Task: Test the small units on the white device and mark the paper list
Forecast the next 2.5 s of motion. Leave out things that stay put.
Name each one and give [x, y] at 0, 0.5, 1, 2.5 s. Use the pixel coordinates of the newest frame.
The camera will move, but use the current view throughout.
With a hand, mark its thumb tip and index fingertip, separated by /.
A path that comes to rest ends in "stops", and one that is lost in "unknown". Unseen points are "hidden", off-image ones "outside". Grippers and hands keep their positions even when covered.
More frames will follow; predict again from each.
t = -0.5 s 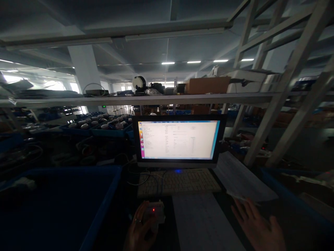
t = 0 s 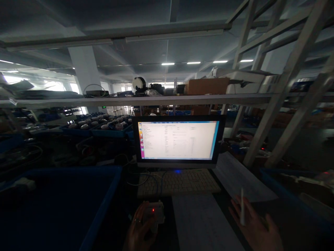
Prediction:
white pen: [242, 207] [249, 210] [250, 211] [246, 210]
blue cable with dark probe head: [148, 206] [148, 206] [147, 206] [129, 208]
left hand: [149, 226]/[155, 217] [150, 226]/[156, 217] [149, 226]/[155, 217] [135, 212]/[132, 208]
right hand: [266, 211]/[243, 199] [258, 210]/[245, 200] [261, 210]/[243, 198] [251, 210]/[242, 202]

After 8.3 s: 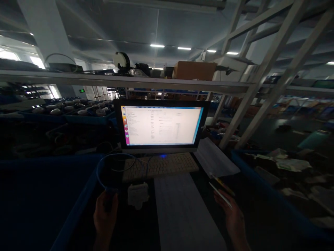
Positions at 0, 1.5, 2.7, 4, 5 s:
white pen: [221, 195] hidden [224, 193] [198, 243] [195, 236]

